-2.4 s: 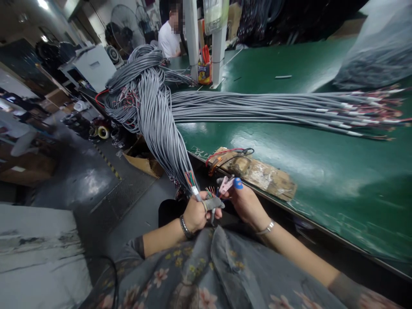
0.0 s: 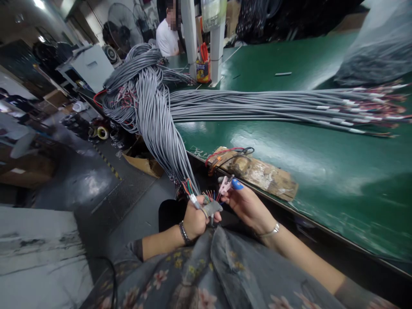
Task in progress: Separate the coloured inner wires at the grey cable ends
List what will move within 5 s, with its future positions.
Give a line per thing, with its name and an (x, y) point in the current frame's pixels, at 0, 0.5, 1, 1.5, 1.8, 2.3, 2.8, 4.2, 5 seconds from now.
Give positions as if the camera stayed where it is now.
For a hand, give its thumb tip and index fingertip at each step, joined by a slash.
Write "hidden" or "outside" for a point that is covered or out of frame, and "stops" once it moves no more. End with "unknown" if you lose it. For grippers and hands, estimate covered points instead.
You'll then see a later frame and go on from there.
right hand: (232, 180)/(223, 181) (237, 180)/(224, 188) (235, 176)/(223, 180) (235, 176)/(223, 180) (237, 178)/(223, 180) (219, 199)/(219, 203) (216, 201)/(220, 205) (236, 178)/(222, 191) (229, 179)/(223, 185)

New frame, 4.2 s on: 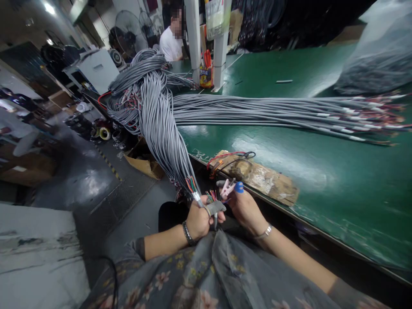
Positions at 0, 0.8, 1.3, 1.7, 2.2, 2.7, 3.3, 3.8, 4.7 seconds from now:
grey cable ends with coloured wires: (204, 201) (201, 204) (206, 202) (203, 203) (204, 204) (207, 203) (211, 209) (219, 218) (217, 208)
left hand: (225, 200)/(221, 207) (220, 203)/(217, 211) (226, 200)/(220, 208) (222, 202)/(219, 210) (219, 199)/(215, 207) (221, 202)/(215, 210) (231, 214)/(227, 209) unknown
right hand: (238, 181)/(223, 194) (231, 182)/(224, 187) (235, 179)/(223, 187) (239, 180)/(224, 185) (236, 182)/(226, 187) (235, 183)/(225, 184) (242, 191)/(232, 194) (222, 233)/(226, 228) (222, 226)/(230, 230)

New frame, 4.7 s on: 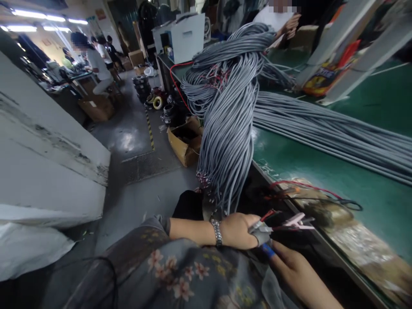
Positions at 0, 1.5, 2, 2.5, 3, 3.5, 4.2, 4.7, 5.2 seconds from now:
pink clip tool: (297, 223) (298, 218) (293, 218) (293, 215) (295, 222) (295, 219) stops
grey cable ends with coloured wires: (259, 227) (249, 221) (255, 221) (253, 221) (264, 234) (255, 223) (257, 220) (260, 225) (261, 223)
left hand: (264, 239)/(262, 234) (263, 213)/(260, 220) (281, 227)/(266, 226) (275, 231)/(257, 236) (274, 251)/(263, 247) (283, 237)/(265, 242) (284, 233)/(262, 238) (281, 241)/(261, 243) (288, 238)/(264, 243)
right hand: (259, 247)/(262, 255) (267, 241)/(260, 240) (262, 235)/(254, 236) (279, 230)/(271, 231) (274, 233)/(273, 234) (279, 228)/(275, 234) (285, 233)/(277, 237) (276, 230)/(270, 229) (281, 228)/(272, 231)

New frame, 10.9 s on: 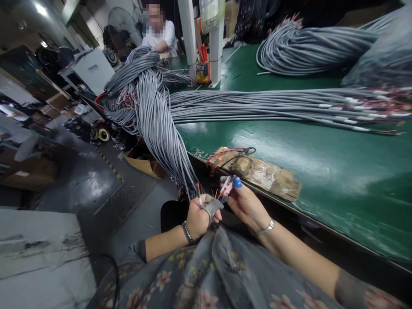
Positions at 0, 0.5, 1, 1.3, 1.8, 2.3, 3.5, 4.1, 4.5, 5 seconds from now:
grey cable ends with coloured wires: (206, 203) (205, 203) (206, 207) (211, 209) (205, 205) (207, 204) (205, 200) (206, 202) (203, 201) (203, 200)
left hand: (221, 200)/(218, 207) (221, 201)/(218, 209) (224, 204)/(218, 214) (232, 217)/(221, 223) (221, 203)/(216, 211) (227, 207)/(218, 215) (223, 200)/(218, 208) (225, 202)/(217, 211) (221, 199)/(216, 206) (220, 197)/(215, 205)
right hand: (235, 177)/(225, 182) (237, 177)/(226, 182) (224, 205)/(220, 204) (217, 210)/(218, 209) (219, 204)/(225, 209) (214, 201)/(217, 204) (235, 177)/(221, 187) (239, 174)/(222, 186) (231, 181)/(223, 185) (237, 180)/(225, 188)

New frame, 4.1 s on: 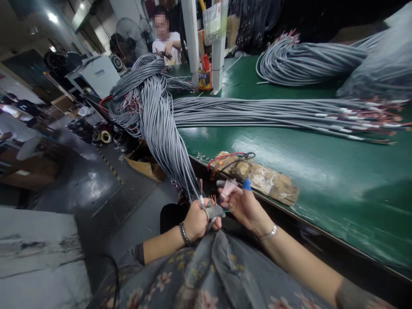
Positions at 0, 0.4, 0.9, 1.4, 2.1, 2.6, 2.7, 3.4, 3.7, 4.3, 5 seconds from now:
left hand: (225, 204)/(218, 214) (222, 201)/(217, 209) (220, 200)/(215, 207) (222, 203)/(216, 210) (219, 200)/(215, 206) (221, 200)/(216, 207) (221, 201)/(217, 208) (223, 208)/(216, 217) (229, 216)/(221, 225) (219, 204)/(214, 212) (223, 205)/(217, 216)
right hand: (240, 178)/(223, 189) (231, 184)/(224, 188) (238, 183)/(225, 191) (241, 180)/(223, 187) (238, 183)/(227, 193) (236, 181)/(225, 183) (237, 182)/(225, 183) (220, 207)/(220, 209) (218, 209)/(219, 210) (226, 201)/(227, 210) (219, 202)/(221, 206)

